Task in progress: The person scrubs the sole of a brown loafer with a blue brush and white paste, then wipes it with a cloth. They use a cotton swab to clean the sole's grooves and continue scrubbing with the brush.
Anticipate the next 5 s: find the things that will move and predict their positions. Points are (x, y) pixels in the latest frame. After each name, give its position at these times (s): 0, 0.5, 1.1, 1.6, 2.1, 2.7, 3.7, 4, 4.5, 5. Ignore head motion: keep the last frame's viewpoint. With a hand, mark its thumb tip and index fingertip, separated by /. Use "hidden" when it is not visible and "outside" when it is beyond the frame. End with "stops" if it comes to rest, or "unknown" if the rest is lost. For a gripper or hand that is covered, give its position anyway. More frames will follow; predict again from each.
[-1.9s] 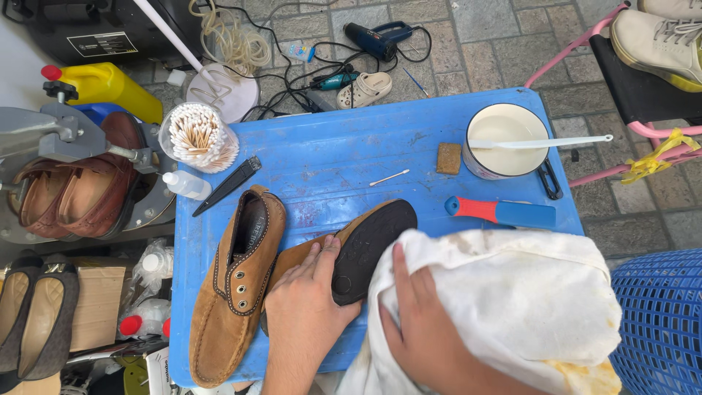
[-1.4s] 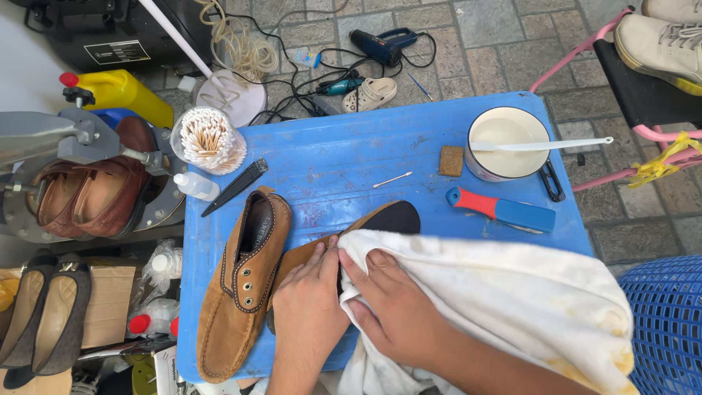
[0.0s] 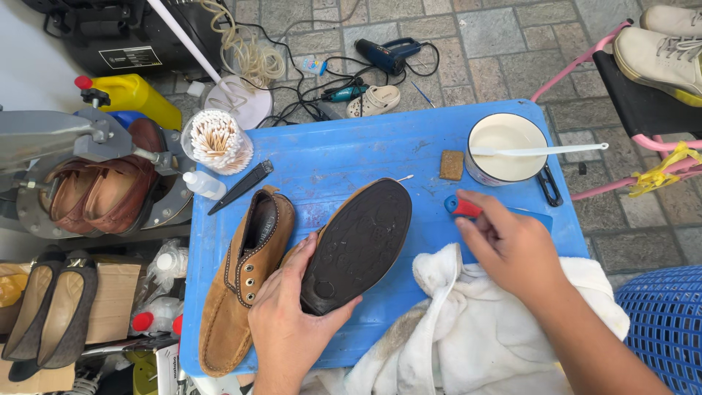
brown suede loafer with black sole: (349, 250) (348, 258) (358, 255) (358, 245) (355, 253) (359, 256) (364, 257) stops
blue brush with red handle: (494, 213) (454, 209) (412, 171) (410, 185) (420, 180) (406, 179) stops
left hand: (355, 298)/(311, 239) (354, 307)/(304, 245) (366, 300)/(332, 239) (365, 292)/(329, 230) (361, 302)/(316, 241) (362, 306)/(324, 242) (337, 329)/(297, 276) (338, 326)/(297, 274) (338, 324)/(297, 274) (349, 312)/(307, 264)
right hand: (459, 228)/(462, 197) (428, 231)/(431, 210) (432, 200)/(434, 184) (432, 209)/(435, 201) (431, 211)/(431, 203) (426, 230)/(418, 186) (433, 200)/(421, 191) (439, 215)/(425, 186) (442, 202)/(430, 183) (439, 240)/(421, 182)

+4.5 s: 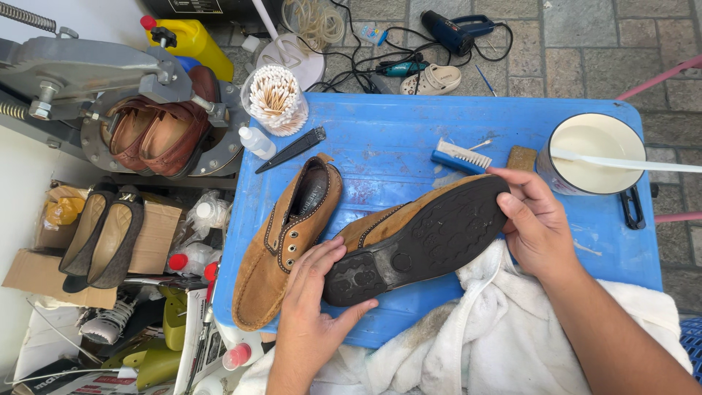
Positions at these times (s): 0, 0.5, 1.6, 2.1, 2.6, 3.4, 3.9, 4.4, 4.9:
brown suede loafer with black sole: (410, 239) (416, 238) (414, 251) (407, 246) (399, 249) (386, 254) (396, 256) (391, 249) (403, 243)
cotton swab: hidden hidden hidden hidden hidden hidden hidden (572, 139) (605, 134)
left hand: (375, 306)/(342, 248) (388, 296)/(354, 240) (385, 302)/(359, 249) (390, 296)/(368, 249) (388, 299)/(368, 245) (394, 303)/(378, 245) (397, 306)/(382, 246) (377, 310)/(359, 243) (405, 298)/(399, 218)
right hand: (505, 198)/(494, 175) (499, 239)/(488, 173) (477, 236)/(484, 190) (449, 238)/(450, 224) (444, 235)/(440, 225) (296, 86)/(283, 84) (274, 75)/(276, 66) (583, 142)/(592, 142) (617, 148)/(630, 145)

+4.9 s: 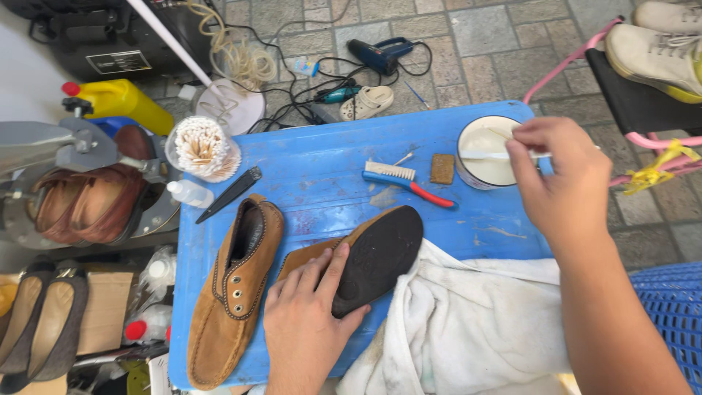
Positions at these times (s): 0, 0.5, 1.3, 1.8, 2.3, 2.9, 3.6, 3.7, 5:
cotton swab: (502, 135) (393, 242) (390, 241) (388, 242) (390, 238) (381, 250) (385, 242) (384, 246) (413, 230)
right hand: (514, 146)/(523, 142) (421, 243)/(406, 236) (401, 246)/(394, 235) (396, 245)/(391, 233) (399, 240)/(396, 231) (389, 256)/(386, 246) (393, 245)/(390, 237) (394, 246)/(390, 237) (419, 243)/(413, 231)

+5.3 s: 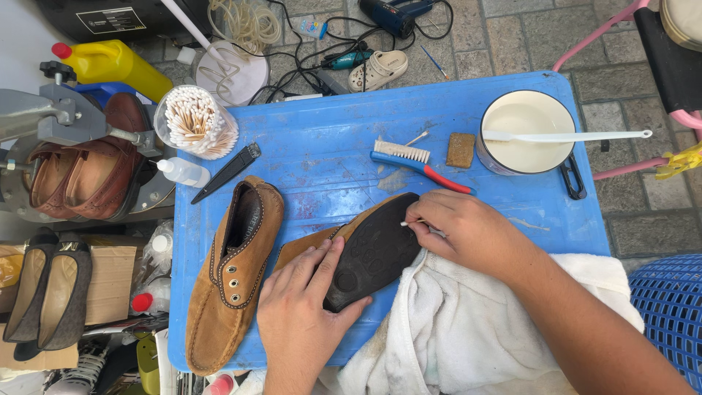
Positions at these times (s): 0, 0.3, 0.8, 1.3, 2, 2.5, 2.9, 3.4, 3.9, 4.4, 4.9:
brown suede loafer with black sole: (353, 255) (353, 254) (353, 254) (354, 254) (353, 259) (355, 264) (355, 265) (358, 263) (334, 268) (341, 259) (340, 249)
cotton swab: (419, 225) (417, 224) (418, 230) (422, 225) (448, 210) (452, 209) (441, 215) (443, 199) (459, 185) (449, 205) (493, 265)
left hand: (365, 304)/(337, 239) (366, 303)/(338, 237) (366, 303)/(339, 237) (366, 302)/(339, 237) (352, 313)/(323, 249) (353, 313)/(318, 265) (354, 312)/(323, 262) (338, 321)/(303, 263) (320, 329)/(253, 300) (326, 323)/(283, 278) (335, 310)/(282, 272)
right hand: (417, 233)/(414, 222) (415, 230)/(413, 217) (413, 235)/(413, 225) (417, 230)/(419, 221) (439, 219)/(450, 216) (398, 254)/(437, 223) (396, 241)/(439, 227) (404, 223)/(443, 217) (420, 201)/(451, 203) (455, 215)/(456, 212) (495, 284)/(502, 272)

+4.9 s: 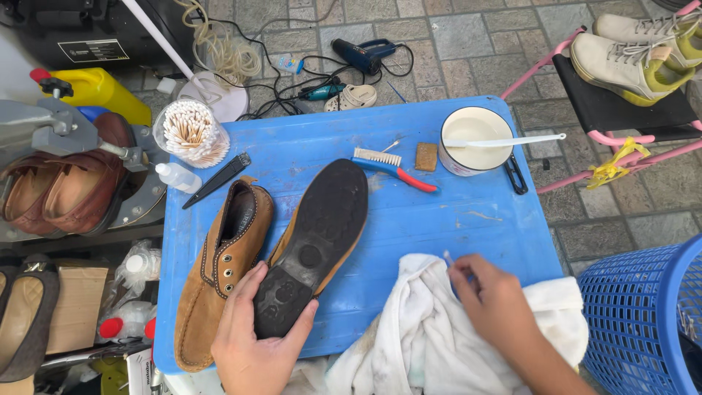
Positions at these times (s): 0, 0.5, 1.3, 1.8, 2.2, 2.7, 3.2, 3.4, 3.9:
brown suede loafer with black sole: (314, 244) (311, 242) (312, 245) (326, 250) (332, 248) (327, 245) stops
blue brush with red handle: (394, 170) (394, 170) (467, 120) (476, 123) (475, 124) (438, 183) (364, 254) (353, 263) (372, 245)
cotton swab: (450, 261) (463, 210) stops
left hand: (311, 302)/(260, 266) (312, 294)/(266, 262) (316, 295)/(266, 272) (323, 299)/(279, 266) (331, 299)/(288, 263) (324, 303)/(282, 260) (328, 291)/(280, 255) stops
right hand: (452, 275)/(457, 265) (473, 209)/(478, 195) (487, 142)/(480, 121) (487, 138)/(485, 118) (484, 142)/(485, 121) (436, 201)/(441, 169) (359, 273)/(368, 238) (352, 282)/(361, 248) (365, 262)/(376, 229)

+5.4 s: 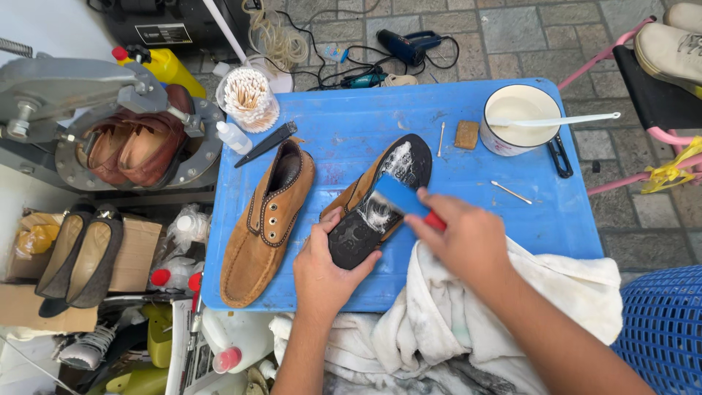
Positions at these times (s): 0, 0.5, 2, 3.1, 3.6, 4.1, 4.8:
blue brush with red handle: (414, 206) (435, 198) (401, 208) (395, 220) (421, 192) (389, 227) (401, 234)
right hand: (410, 222)/(423, 192) (425, 212)/(440, 187) (397, 225)/(405, 192) (399, 241)/(403, 212) (415, 204)/(420, 177) (394, 254)/(391, 221) (406, 258)/(406, 225)

